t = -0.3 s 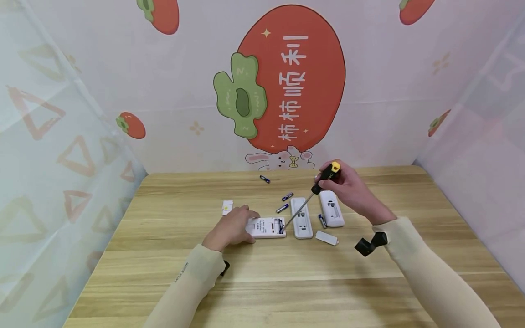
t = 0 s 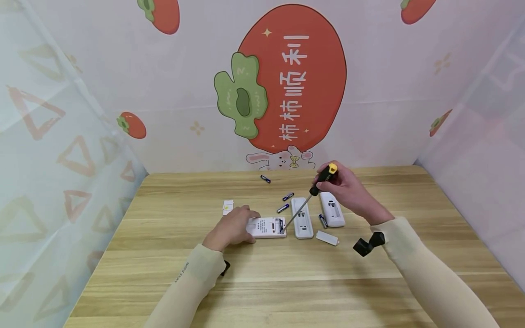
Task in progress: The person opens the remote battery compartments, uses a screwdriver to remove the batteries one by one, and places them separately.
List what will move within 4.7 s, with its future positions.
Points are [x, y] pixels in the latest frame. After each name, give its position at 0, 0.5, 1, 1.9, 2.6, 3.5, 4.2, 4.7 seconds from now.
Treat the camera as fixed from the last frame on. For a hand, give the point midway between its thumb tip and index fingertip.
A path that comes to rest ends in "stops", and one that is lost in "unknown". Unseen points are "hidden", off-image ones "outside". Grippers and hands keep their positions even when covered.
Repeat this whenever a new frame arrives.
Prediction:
black and yellow screwdriver: [312, 194] [309, 194] [305, 194] [297, 195] [284, 200] [290, 201] [295, 197] [292, 204]

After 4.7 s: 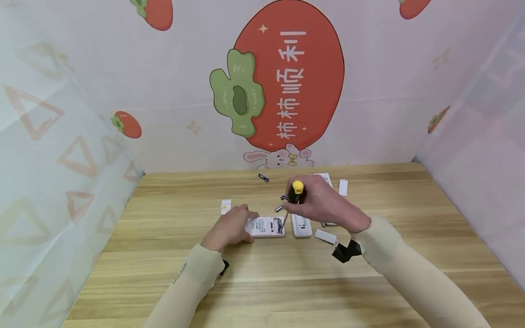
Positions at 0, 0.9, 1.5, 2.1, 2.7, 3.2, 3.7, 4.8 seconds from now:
black and yellow screwdriver: [290, 203] [297, 207] [306, 198] [317, 187] [340, 182] [361, 184] [373, 197] [388, 206]
small blue battery: [279, 225] [250, 171] [246, 172] stops
right hand: [283, 207] [285, 214] [299, 198] [312, 176] [323, 158] [340, 159] [353, 175] [371, 189]

